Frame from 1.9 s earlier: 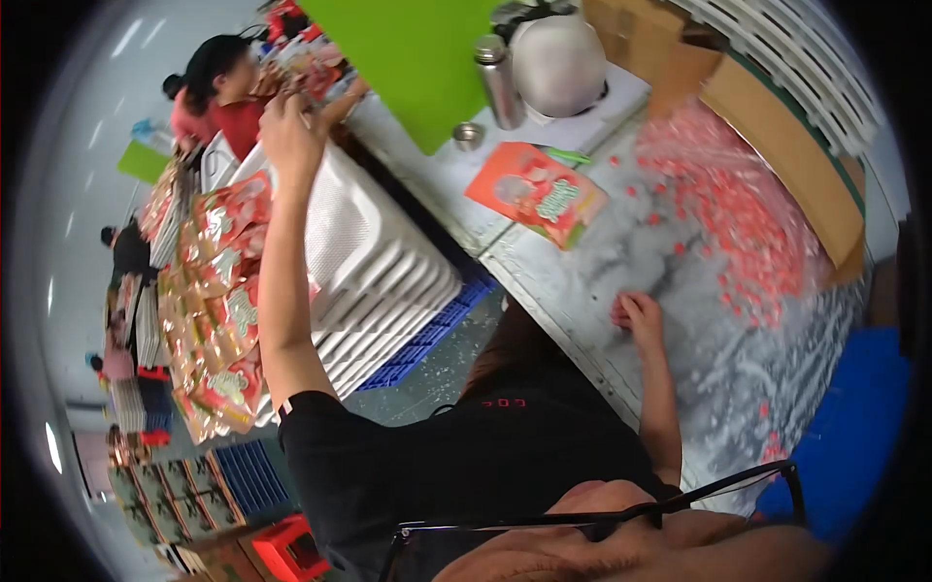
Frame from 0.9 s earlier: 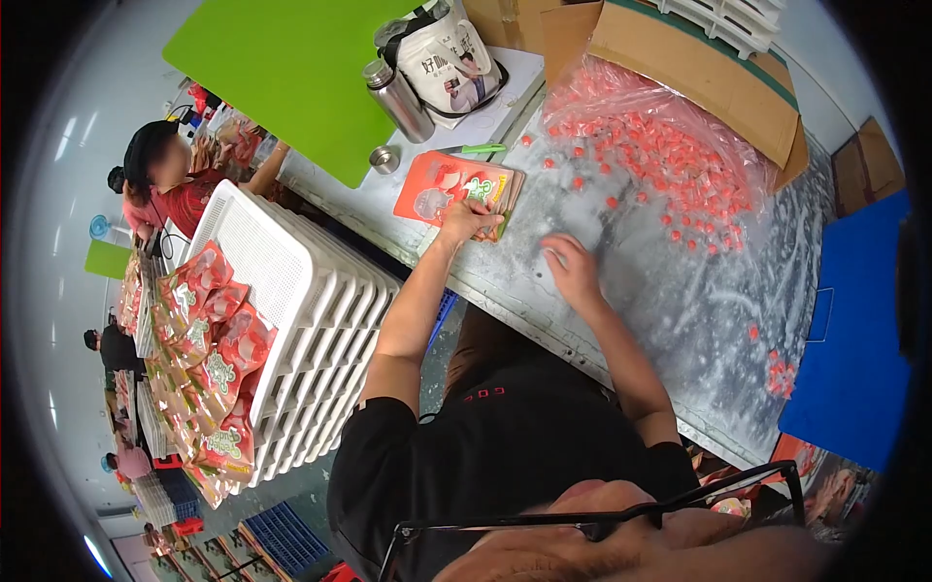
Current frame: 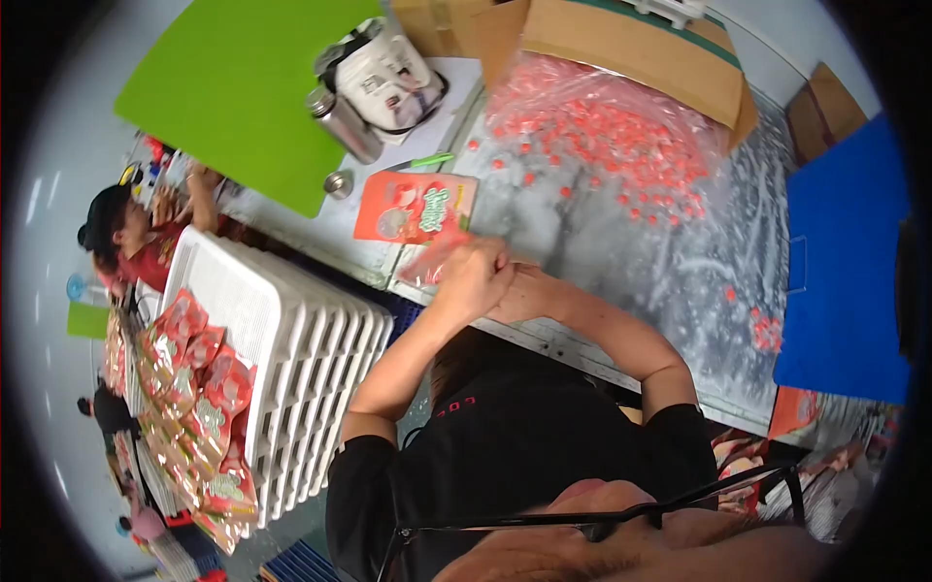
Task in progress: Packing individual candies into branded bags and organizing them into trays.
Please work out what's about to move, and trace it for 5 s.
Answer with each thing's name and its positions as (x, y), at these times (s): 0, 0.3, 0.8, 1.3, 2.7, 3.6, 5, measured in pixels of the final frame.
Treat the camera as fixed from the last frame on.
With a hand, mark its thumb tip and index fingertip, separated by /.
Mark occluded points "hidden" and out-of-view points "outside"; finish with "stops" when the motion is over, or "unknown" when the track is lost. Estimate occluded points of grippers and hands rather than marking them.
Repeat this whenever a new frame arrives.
red branded candy pouch: (440, 259) (496, 310) (495, 328) (488, 317) (463, 291) (477, 273) (473, 274)
handful of wrapped red candies: hidden hidden hidden (552, 243) (522, 264) hidden hidden
left hand: (511, 266)/(499, 259) (506, 340)/(541, 273) (499, 336)/(516, 281) (489, 329)/(504, 275) (479, 315)/(481, 256) (496, 292)/(460, 240) (487, 292)/(453, 238)
right hand: (476, 301)/(472, 283) (505, 332)/(503, 326) (563, 177)/(579, 151) (606, 231)/(615, 202) (510, 269)/(516, 264) (519, 185)/(532, 170) (526, 236)/(536, 204)

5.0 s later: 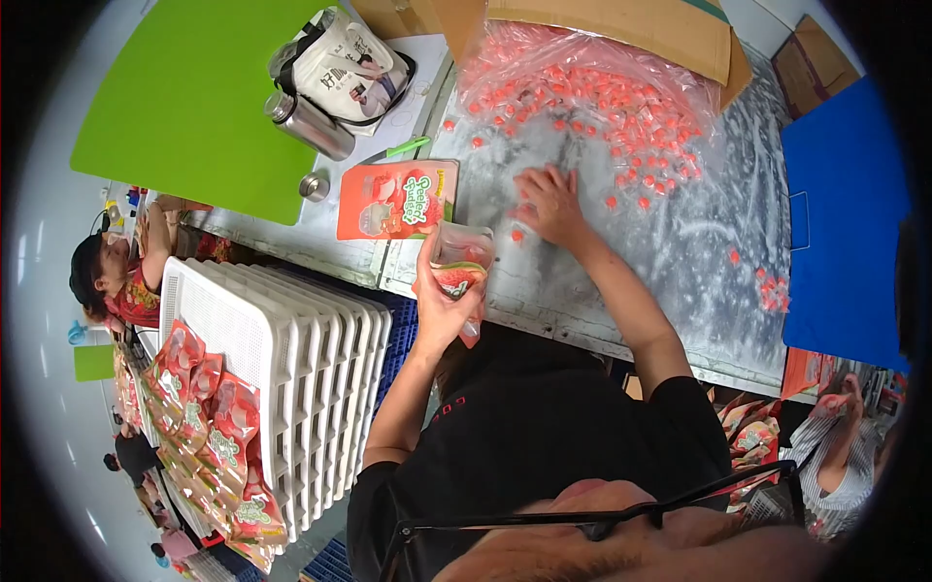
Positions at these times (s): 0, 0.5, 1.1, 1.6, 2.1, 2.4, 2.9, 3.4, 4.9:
red branded candy pouch: (462, 271) (475, 265) (506, 257) (486, 249) (468, 264) (461, 267) (460, 266) (490, 286) (526, 243)
handful of wrapped red candies: hidden hidden hidden hidden (569, 229) (569, 229) (569, 229) (568, 252) hidden
left hand: (480, 283)/(436, 231) (489, 288)/(455, 228) (528, 277)/(487, 214) (508, 276)/(466, 218) (489, 287)/(450, 235) (482, 287)/(444, 239) (482, 288)/(447, 241) (508, 292)/(465, 236) (547, 281)/(472, 218)
right hand: (515, 214)/(521, 180) (520, 234)/(522, 224) (498, 224)/(500, 207) (594, 174)/(611, 152) (618, 199)/(608, 180) (593, 218)/(588, 194) (619, 207)/(612, 186) (557, 257)/(557, 238) (563, 274)/(557, 257)

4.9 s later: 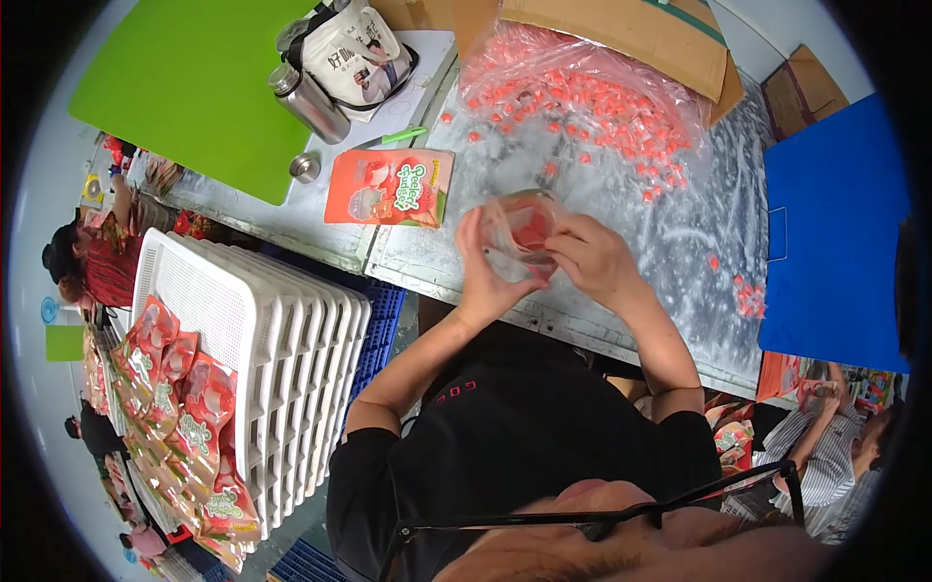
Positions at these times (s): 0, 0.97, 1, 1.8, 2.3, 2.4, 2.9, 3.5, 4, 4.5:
red branded candy pouch: (523, 233) (512, 246) (512, 247) (516, 263) (511, 260) (519, 262) (513, 275) (513, 280) (497, 272) (233, 233)
left hand: (537, 273)/(472, 205) (514, 254)/(511, 228) (510, 252)/(508, 229) (494, 239)/(480, 221) (541, 297)/(524, 245) (512, 262)/(481, 223) (505, 249)/(509, 232) (492, 248)/(504, 248) (467, 237)/(485, 243) (164, 266)/(181, 243)
right hand: (557, 264)/(553, 247) (545, 240)/(540, 226) (545, 238)/(540, 227) (547, 230)/(539, 224) (543, 233)/(536, 227) (547, 234)/(539, 229) (531, 246)/(525, 238) (529, 249)/(523, 241) (529, 241)/(517, 231) (532, 184)/(505, 180)

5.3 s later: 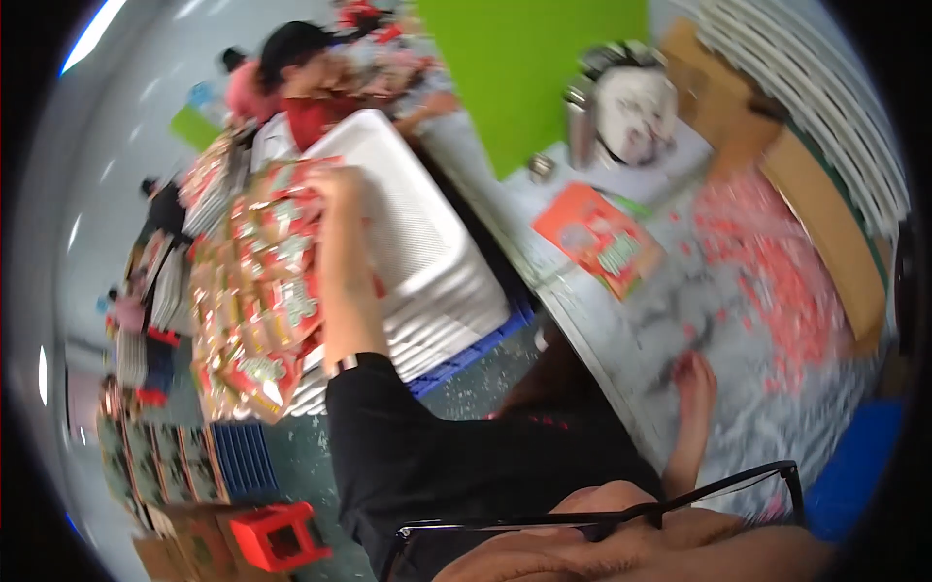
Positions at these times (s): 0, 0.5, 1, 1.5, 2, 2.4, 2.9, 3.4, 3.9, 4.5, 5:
red branded candy pouch: (597, 239) (597, 239) (597, 239) (609, 250) (624, 328) (621, 367) (621, 394) (606, 380) (597, 365) (609, 355) (608, 349)
left hand: (334, 174)/(306, 172) (615, 215)/(604, 196) (624, 278)/(619, 267) (627, 296)/(615, 291) (636, 357)/(622, 355) (633, 386)/(637, 362) (603, 404)/(652, 358) (593, 390)/(631, 342) (582, 373)/(616, 325) (596, 368)/(627, 317) (595, 361)/(622, 314)
right hand: (692, 349)/(685, 346) (679, 335)/(698, 311) (707, 342)/(725, 324) (688, 375)/(714, 356) (615, 384)/(623, 372) (604, 396)/(610, 378) (659, 393)/(674, 374) (686, 354)/(687, 331) (695, 326)/(694, 306) (635, 353)/(657, 317) (620, 376)/(632, 361)

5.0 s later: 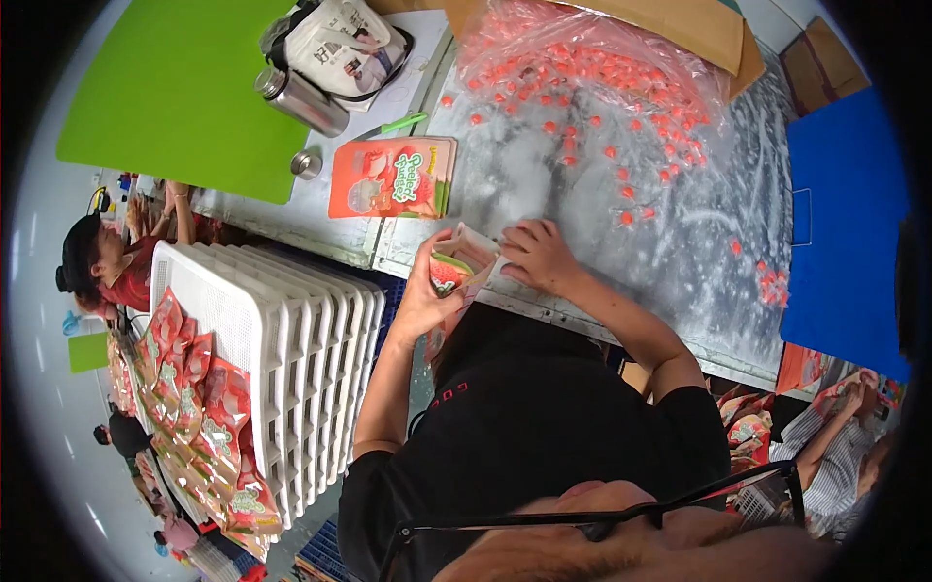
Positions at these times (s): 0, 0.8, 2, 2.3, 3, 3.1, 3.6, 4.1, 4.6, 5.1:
red branded candy pouch: (459, 274) (484, 254) (499, 245) (496, 245) (486, 243) (488, 242) (495, 247) (528, 242) (527, 237) (486, 239)
handful of wrapped red candies: hidden hidden hidden hidden (576, 226) (576, 226) (568, 235) (585, 217) (544, 214) hidden
handful of wrapped red candies: hidden hidden hidden hidden hidden hidden hidden hidden (570, 145) (550, 163)
left hand: (460, 291)/(450, 231) (504, 279)/(494, 211) (499, 273)/(484, 209) (493, 272)/(480, 212) (485, 274)/(473, 212) (487, 272)/(476, 210) (496, 272)/(481, 210) (530, 270)/(518, 204) (532, 267)/(515, 201) (494, 266)/(470, 208)
right hand: (509, 274)/(508, 253) (532, 202)/(515, 202) (593, 223)/(614, 193) (588, 221)/(605, 191) (609, 173)/(598, 160) (606, 193)/(601, 173) (560, 245)/(557, 223) (599, 188)/(587, 182) (565, 205)/(549, 187) (542, 186)/(540, 159)

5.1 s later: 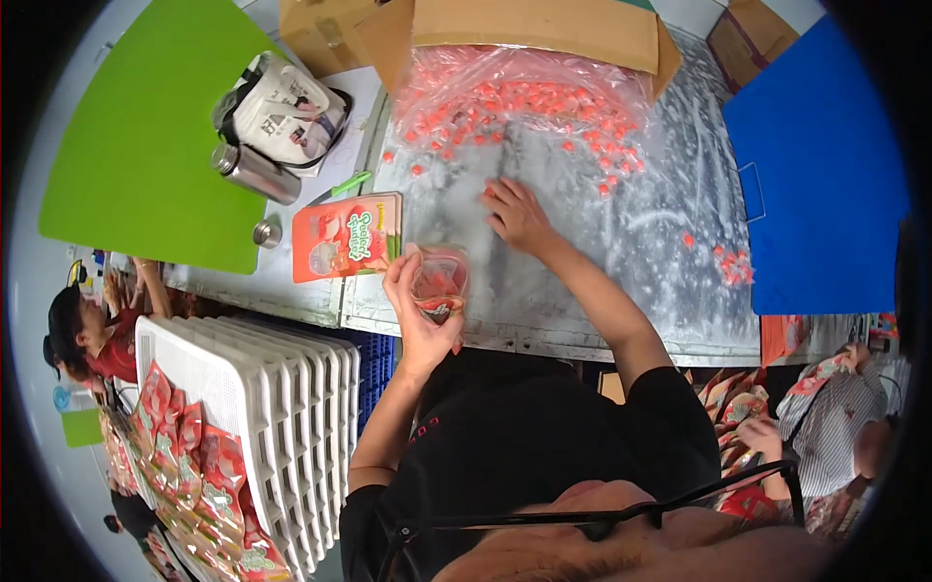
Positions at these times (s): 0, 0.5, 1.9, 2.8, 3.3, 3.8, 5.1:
red branded candy pouch: (438, 282) (445, 286) (477, 288) (470, 236) (462, 251) (458, 270) (462, 296)
handful of wrapped red candies: (495, 198) (538, 242) (554, 240) hidden hidden hidden hidden
left hand: (451, 306)/(418, 255) (462, 304)/(425, 258) (492, 308)/(456, 254) (490, 255)/(438, 209) (483, 265)/(422, 227) (474, 302)/(387, 232) (449, 297)/(456, 267)
right hand: (491, 221)/(485, 195) (585, 209)/(593, 191) (535, 240)/(538, 235) (544, 239)/(531, 233) (508, 292)/(508, 277) (492, 295)/(484, 278) (499, 271)/(487, 263)

